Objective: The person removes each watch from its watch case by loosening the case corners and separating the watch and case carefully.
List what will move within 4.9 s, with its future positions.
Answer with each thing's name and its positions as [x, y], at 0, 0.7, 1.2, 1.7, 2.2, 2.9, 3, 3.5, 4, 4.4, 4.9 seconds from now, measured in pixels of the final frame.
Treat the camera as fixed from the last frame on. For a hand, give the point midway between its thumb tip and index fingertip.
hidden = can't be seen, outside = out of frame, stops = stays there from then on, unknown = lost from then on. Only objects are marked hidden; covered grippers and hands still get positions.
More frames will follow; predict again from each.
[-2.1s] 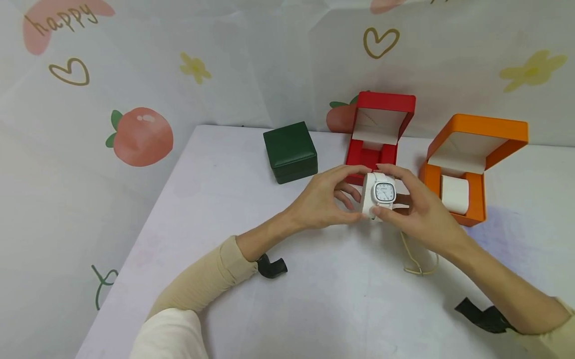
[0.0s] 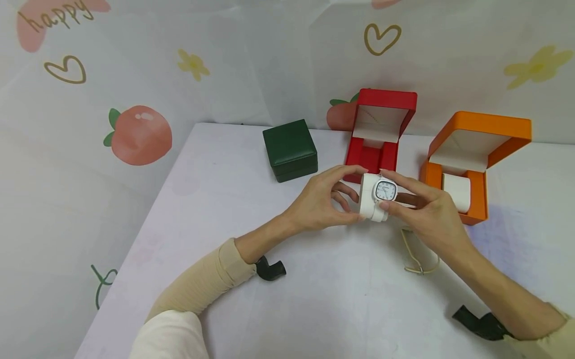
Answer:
white wristwatch: [385, 194] [383, 201] [390, 188] [390, 192] [389, 193] [389, 194] [389, 194] [396, 197] [392, 208] [390, 216] [386, 217]
white watch cushion: [368, 196] [367, 204] [369, 188] [369, 194] [368, 196] [368, 198] [368, 198] [367, 198] [365, 191] [364, 183] [367, 174]
left hand: [364, 195] [362, 200] [359, 189] [358, 193] [359, 194] [359, 196] [359, 196] [357, 195] [354, 190] [354, 182] [357, 174]
right hand: [383, 189] [381, 195] [389, 184] [390, 187] [388, 188] [389, 188] [389, 189] [397, 190] [393, 202] [389, 208] [387, 212]

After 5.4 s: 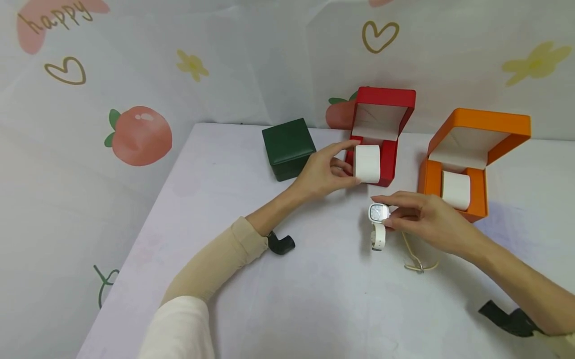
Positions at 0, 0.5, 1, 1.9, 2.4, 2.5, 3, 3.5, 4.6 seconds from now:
left hand: [358, 162] [360, 156] [361, 152] [363, 151] [365, 151] stops

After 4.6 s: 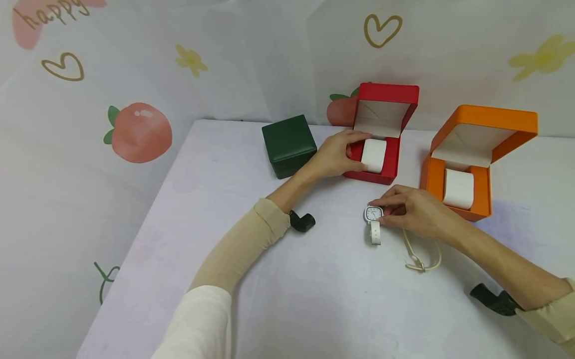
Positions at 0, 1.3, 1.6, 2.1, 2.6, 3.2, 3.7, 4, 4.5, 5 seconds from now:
white watch cushion: [374, 156] [370, 156] [360, 164] stops
left hand: [368, 151] [366, 153] [365, 160] [354, 159] [332, 153] [301, 144] [278, 143] [273, 146] [268, 154] [270, 160]
right hand: [375, 217] [382, 210] [383, 202] [377, 188] [359, 175] [348, 157] [330, 148] [324, 145] [312, 142] [306, 142]

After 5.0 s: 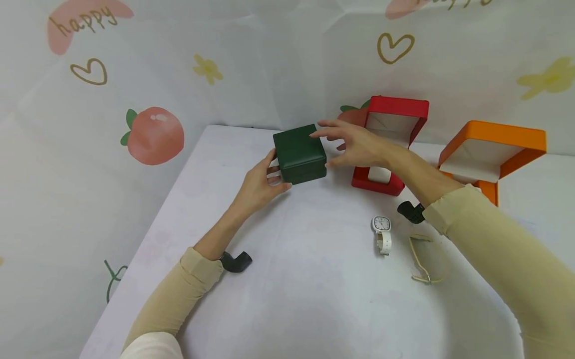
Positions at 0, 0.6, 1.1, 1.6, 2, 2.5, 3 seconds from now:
right hand: [318, 150] [311, 149] [311, 151] [310, 150] [309, 147] [309, 145] [308, 141]

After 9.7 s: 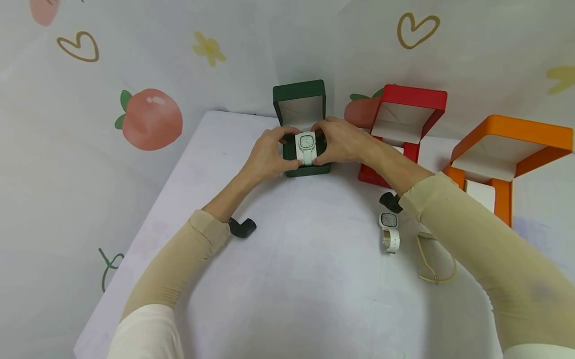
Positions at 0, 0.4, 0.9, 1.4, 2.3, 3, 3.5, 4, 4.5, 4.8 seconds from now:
mint green watch with cushion: [305, 148] [306, 146] [307, 145] [309, 145] [317, 145] [330, 156] [345, 167] [352, 177] [362, 192] [371, 199]
left hand: [297, 147] [297, 145] [299, 145] [300, 145] [308, 146] [320, 158] [332, 171] [340, 181] [351, 195] [358, 203]
right hand: [310, 146] [310, 146] [311, 145] [313, 144] [324, 143] [336, 155] [351, 169] [359, 178] [369, 194] [370, 199]

